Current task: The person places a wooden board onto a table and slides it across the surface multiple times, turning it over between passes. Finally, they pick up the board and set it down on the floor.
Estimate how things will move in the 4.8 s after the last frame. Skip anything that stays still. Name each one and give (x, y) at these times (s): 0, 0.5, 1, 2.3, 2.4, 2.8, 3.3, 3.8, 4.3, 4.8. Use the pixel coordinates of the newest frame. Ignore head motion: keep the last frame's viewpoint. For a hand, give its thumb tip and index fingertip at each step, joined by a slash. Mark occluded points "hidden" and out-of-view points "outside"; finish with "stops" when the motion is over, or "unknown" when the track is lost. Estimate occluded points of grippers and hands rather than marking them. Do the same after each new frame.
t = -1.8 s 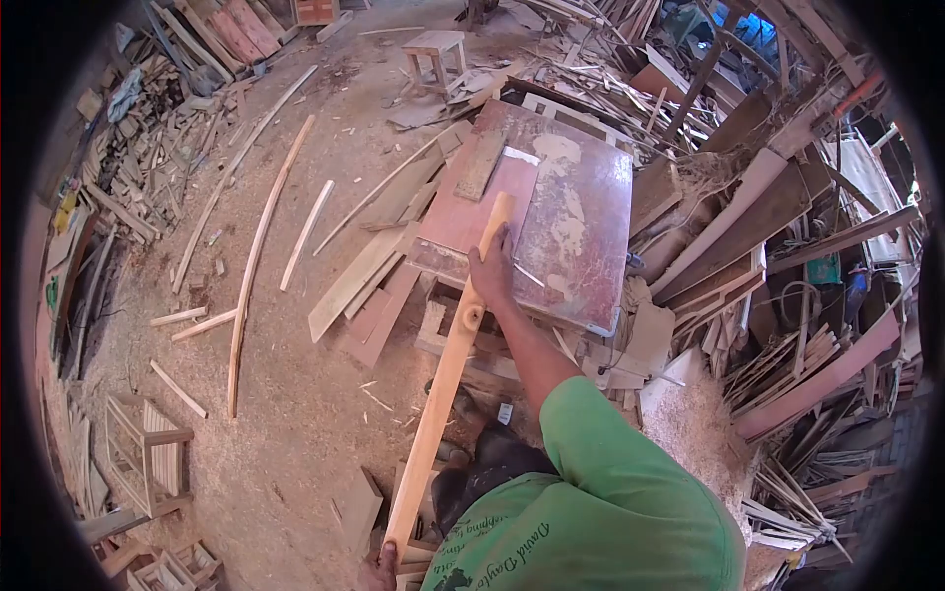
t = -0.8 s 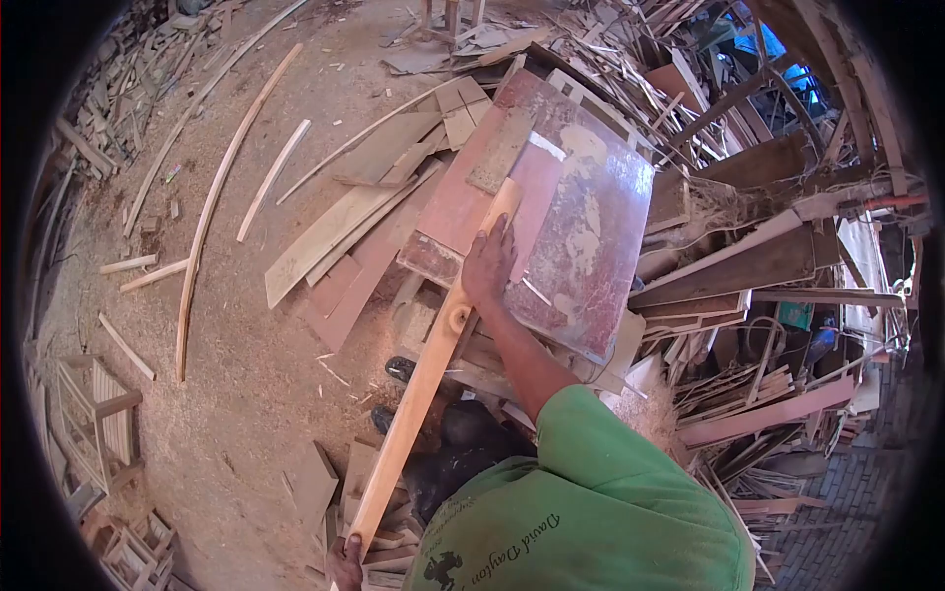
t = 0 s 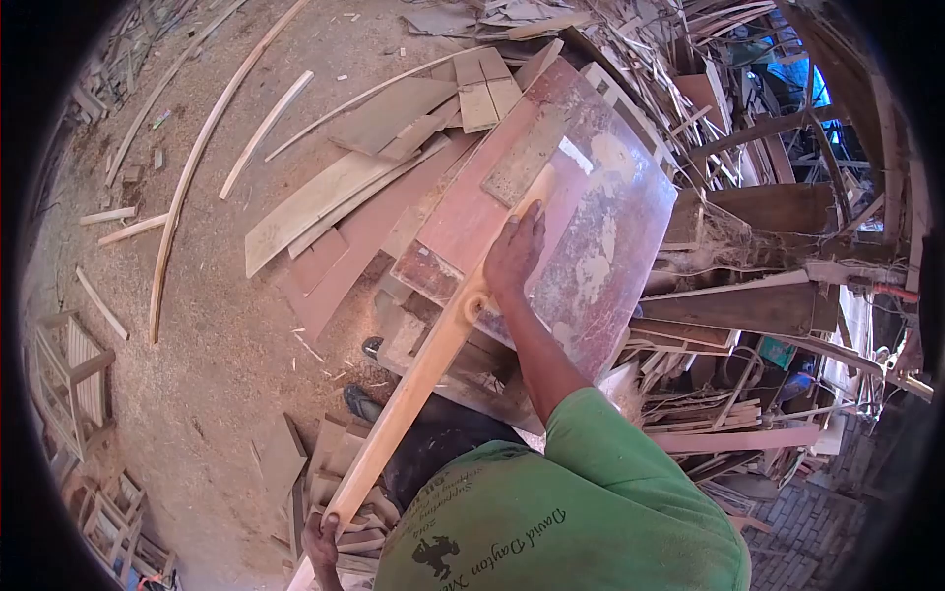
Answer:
long wooden board: (412, 390) (424, 373) (450, 324) (483, 272) (487, 269) (492, 267) (488, 270) (496, 259) (505, 250) (494, 260)
left hand: (334, 516)/(325, 531) (346, 496)/(335, 514) (368, 461)/(353, 485) (429, 356)/(406, 389) (434, 344)/(411, 374) (440, 341)/(420, 378) (442, 336)/(421, 375) (477, 327)/(455, 284) (498, 279)/(503, 239) (515, 243)/(521, 206)
right hand: (514, 219)/(539, 203) (531, 192)/(551, 180) (557, 152)/(570, 146) (596, 100)/(603, 93) (597, 98)/(605, 91) (579, 115)/(587, 106) (565, 136)/(577, 127) (577, 120)/(586, 114) (588, 102)/(597, 97) (595, 89)/(602, 88)

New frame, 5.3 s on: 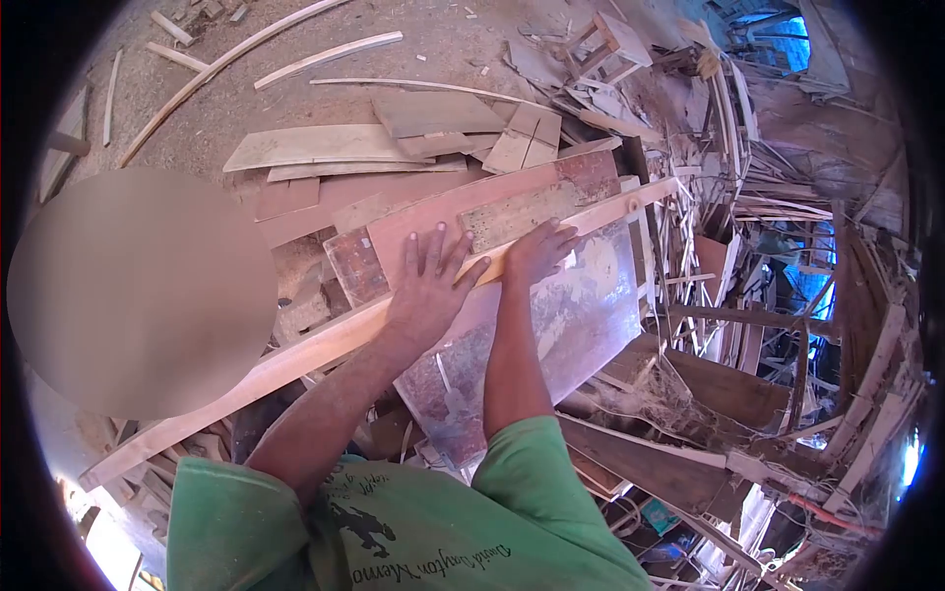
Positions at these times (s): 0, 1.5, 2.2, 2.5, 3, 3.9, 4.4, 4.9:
long wooden board: (418, 300) (454, 284) (421, 305) (394, 309) (425, 290) (470, 274) (480, 286) (483, 271)
left hand: (462, 292)/(485, 258) (312, 379)/(266, 351) (356, 351)/(311, 336) (351, 355)/(309, 333) (225, 419)/(195, 392) (314, 367)/(283, 346) (383, 337)/(346, 311) (383, 346)/(343, 314)
right hand: (555, 225)/(575, 233) (622, 200)/(623, 205) (613, 205)/(620, 207) (536, 228)/(561, 231) (550, 230)/(570, 231) (613, 204)/(622, 206) (634, 194)/(639, 197) (516, 242)/(542, 245)

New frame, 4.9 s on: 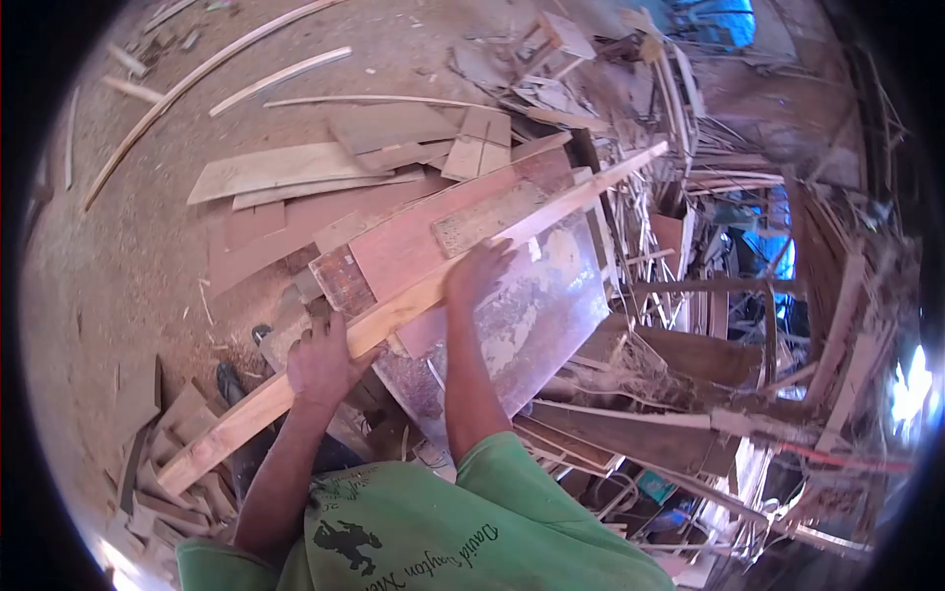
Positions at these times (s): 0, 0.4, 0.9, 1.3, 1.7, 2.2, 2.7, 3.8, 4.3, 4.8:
long wooden board: (461, 273) (450, 274) (460, 260) (482, 244) (507, 233) (514, 235) (509, 227) (532, 206) (553, 204) (565, 204)
left hand: (379, 354)/(337, 330) (235, 458)/(198, 428) (263, 435)/(226, 415) (305, 398)/(270, 362) (351, 360)/(324, 317) (385, 346)/(370, 281) (373, 356)/(378, 302) (423, 309)/(429, 267) (451, 293)/(459, 251) (451, 300)/(452, 250)
right hand: (486, 243)/(509, 243) (484, 243)/(507, 241) (518, 223)/(532, 224) (550, 205)/(559, 208) (572, 195)/(576, 198) (588, 187)/(587, 190) (488, 240)/(508, 238) (551, 203)/(558, 204) (560, 197)/(571, 198) (502, 238)/(521, 235)

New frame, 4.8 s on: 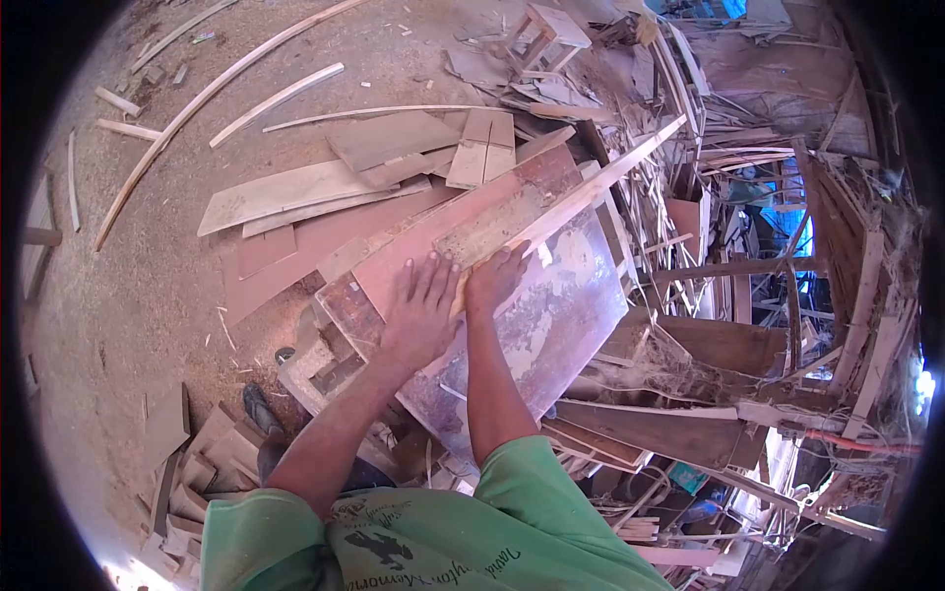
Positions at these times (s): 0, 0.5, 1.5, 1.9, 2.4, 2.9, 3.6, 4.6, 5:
long wooden board: (569, 208) (570, 201) (566, 213) (570, 217) (579, 212) (583, 210) (590, 207) (593, 202) (582, 214)
left hand: (459, 319)/(454, 268) (471, 299)/(466, 255) (375, 244)/(348, 242) (379, 243)/(361, 251) (381, 247)/(354, 257) (458, 247)/(429, 192) (491, 261)/(479, 193) (495, 248)/(488, 192) (419, 236)/(394, 246)
right hand: (507, 248)/(527, 243) (516, 239)/(539, 237) (515, 241)/(538, 240) (527, 235)/(549, 235) (548, 223)/(567, 226) (546, 224)/(564, 226) (546, 225)/(564, 225) (529, 238)/(545, 235) (529, 240)/(549, 237)

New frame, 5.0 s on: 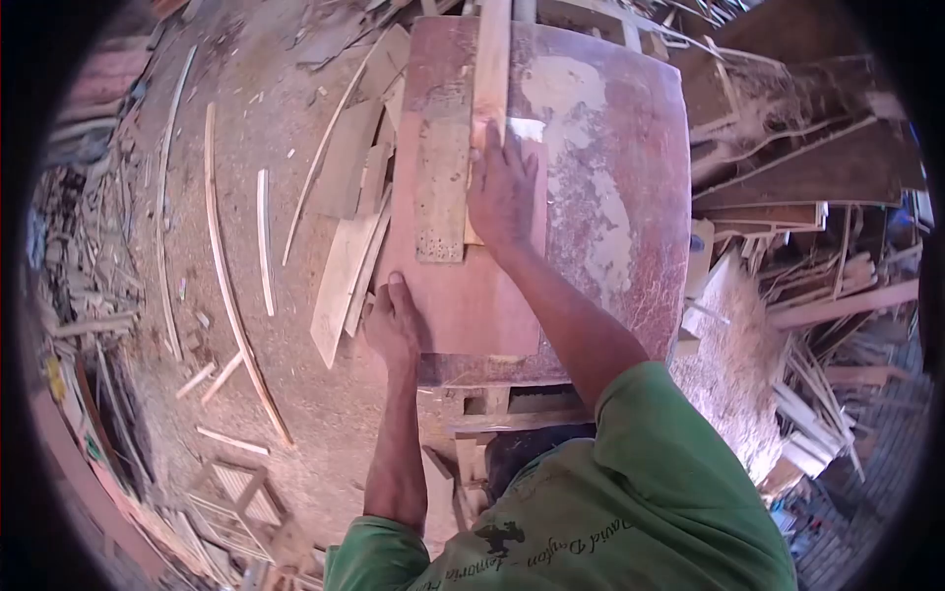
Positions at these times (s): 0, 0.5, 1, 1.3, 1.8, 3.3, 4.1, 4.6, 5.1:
long wooden board: (492, 66) (496, 92) (493, 87) (489, 72) (488, 13) (577, 42) (662, 390) (616, 401) (532, 562)
left hand: (396, 278)/(400, 290) (388, 275)/(403, 298) (392, 273)/(403, 290) (387, 275)/(396, 291) (385, 278)/(395, 291) (416, 529)/(417, 516) (583, 541)/(570, 507) (518, 533)/(488, 529) outside
right hand: (479, 158)/(496, 126) (479, 154)/(496, 126) (475, 155)/(495, 124) (475, 155)/(494, 123) (477, 92)/(495, 70) (652, 179)/(634, 159) (627, 472)/(596, 462) (530, 528)/(521, 518) (564, 521)/(545, 541)

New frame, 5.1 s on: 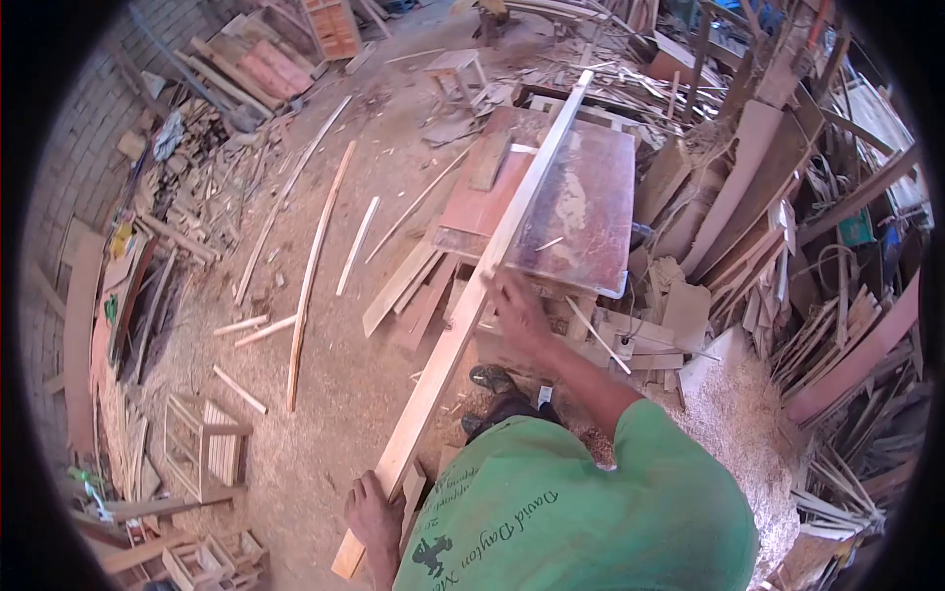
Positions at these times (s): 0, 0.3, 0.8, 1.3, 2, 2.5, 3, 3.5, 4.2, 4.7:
long wooden board: (470, 307) (441, 356) (409, 376) (358, 345) (388, 374) (323, 505) (166, 436) (60, 334) (318, 266) (466, 312)
left hand: (395, 494)/(373, 480) (376, 539)/(348, 526) (332, 577)/(294, 557) (256, 553)/(226, 551) (208, 574)/(182, 533) unknown
right hand: (507, 305)/(486, 275) (508, 268)/(484, 231) (473, 292)/(452, 263) (286, 451)/(287, 439) (347, 395)/(390, 340) (294, 549)/(290, 503) (363, 423)/(369, 412) (439, 351)/(446, 346) (436, 251)/(447, 233) (478, 205)/(520, 187)

